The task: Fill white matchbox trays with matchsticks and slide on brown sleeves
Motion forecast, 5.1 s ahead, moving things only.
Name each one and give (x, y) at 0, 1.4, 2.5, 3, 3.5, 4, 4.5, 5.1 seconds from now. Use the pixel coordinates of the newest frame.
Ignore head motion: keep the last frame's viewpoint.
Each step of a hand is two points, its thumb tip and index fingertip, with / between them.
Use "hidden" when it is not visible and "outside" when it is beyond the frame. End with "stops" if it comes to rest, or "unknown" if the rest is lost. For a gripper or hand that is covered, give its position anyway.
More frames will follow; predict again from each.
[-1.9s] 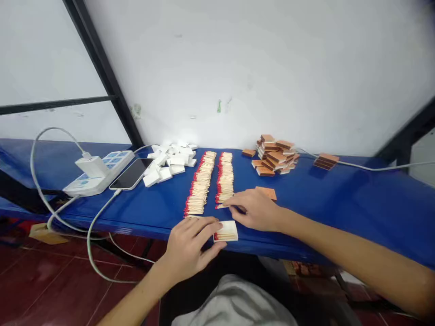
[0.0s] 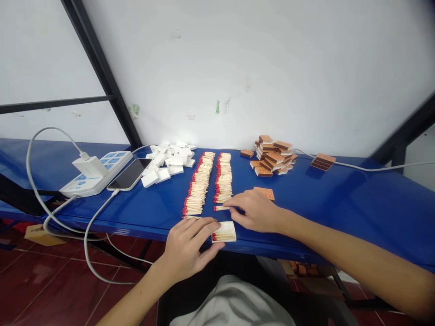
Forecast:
right hand: (232, 210)/(225, 213) (230, 207)/(219, 204) (231, 209)/(224, 211) (230, 209)/(225, 213) (227, 202)/(225, 202) (227, 201)/(222, 203) (228, 204)/(226, 208) (230, 205)/(231, 213)

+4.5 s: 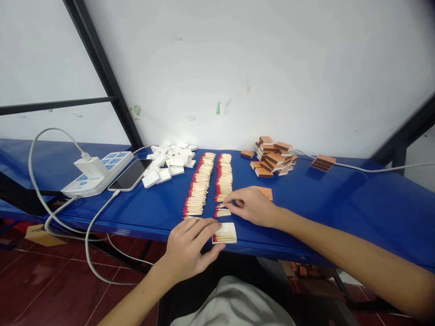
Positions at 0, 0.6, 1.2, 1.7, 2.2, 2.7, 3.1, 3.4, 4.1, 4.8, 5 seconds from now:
right hand: (229, 205)/(226, 209) (231, 205)/(232, 214) (236, 201)/(239, 207) (236, 205)/(237, 209) (234, 210)/(234, 215) (231, 210)/(226, 212) (230, 210)/(227, 211) (231, 210)/(223, 208) (228, 213)/(221, 206) (225, 214)/(222, 214) (224, 215)/(223, 216)

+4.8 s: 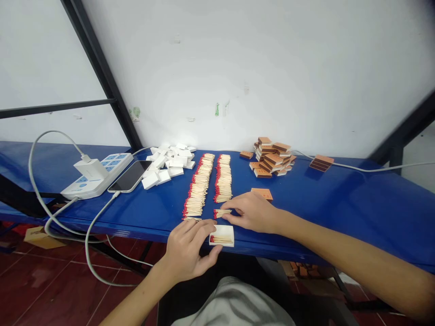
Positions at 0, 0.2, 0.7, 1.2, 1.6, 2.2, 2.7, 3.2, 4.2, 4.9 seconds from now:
bunch of red-tipped matchsticks: (222, 213) (222, 213) (223, 214) (223, 213) (224, 212) (221, 225) (220, 228) (221, 232) hidden hidden
left hand: (217, 242)/(217, 232) (217, 242)/(216, 233) (216, 243)/(216, 233) (217, 242)/(217, 233) (217, 241)/(218, 228) (216, 239)/(212, 222) (217, 239)/(217, 224) (218, 240)/(219, 229) stops
right hand: (224, 215)/(221, 215) (224, 215)/(222, 216) (223, 215)/(223, 218) (225, 214)/(225, 216) (225, 212)/(225, 214) (225, 227)/(220, 229) (221, 233)/(218, 232) (224, 224)/(222, 229) (225, 213)/(223, 218) (228, 211)/(228, 216)

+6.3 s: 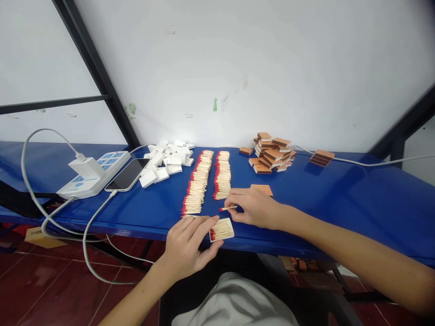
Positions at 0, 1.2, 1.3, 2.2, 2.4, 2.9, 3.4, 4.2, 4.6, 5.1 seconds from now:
few red-tipped matchsticks: (227, 208) (222, 227) (222, 227) (221, 227) (221, 227) hidden hidden hidden hidden hidden
right hand: (234, 209)/(231, 212) (224, 227)/(222, 234) (224, 227)/(222, 234) (231, 227)/(229, 233) (232, 229)/(226, 234) (230, 204)/(220, 199) (230, 204)/(219, 202) (230, 203)/(226, 204) (226, 208)/(228, 209) (227, 204)/(219, 199)

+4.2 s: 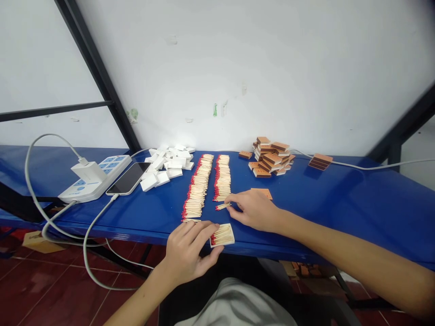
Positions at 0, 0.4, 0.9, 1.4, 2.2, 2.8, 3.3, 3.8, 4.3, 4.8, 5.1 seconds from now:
right hand: (230, 207)/(227, 208) (227, 212)/(228, 213) (227, 208)/(220, 202) (228, 209)/(219, 202) (227, 211)/(218, 202) (228, 210)/(221, 209) (229, 208)/(226, 213) (229, 208)/(230, 214) (230, 207)/(222, 206) (229, 205)/(220, 202) (229, 206)/(220, 202)

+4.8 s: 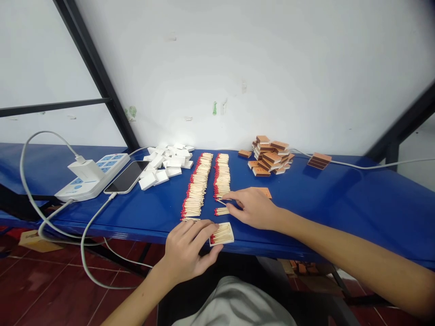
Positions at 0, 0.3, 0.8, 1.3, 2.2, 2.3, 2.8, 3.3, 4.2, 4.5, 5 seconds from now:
right hand: (229, 204)/(219, 201) (228, 204)/(219, 201) (228, 202)/(221, 202) (229, 201)/(224, 204) (235, 206)/(223, 204) (237, 208)/(223, 203) (230, 208)/(222, 204) (223, 214)/(220, 212) (223, 214)/(221, 215) (223, 214)/(222, 216) (225, 212)/(228, 215)

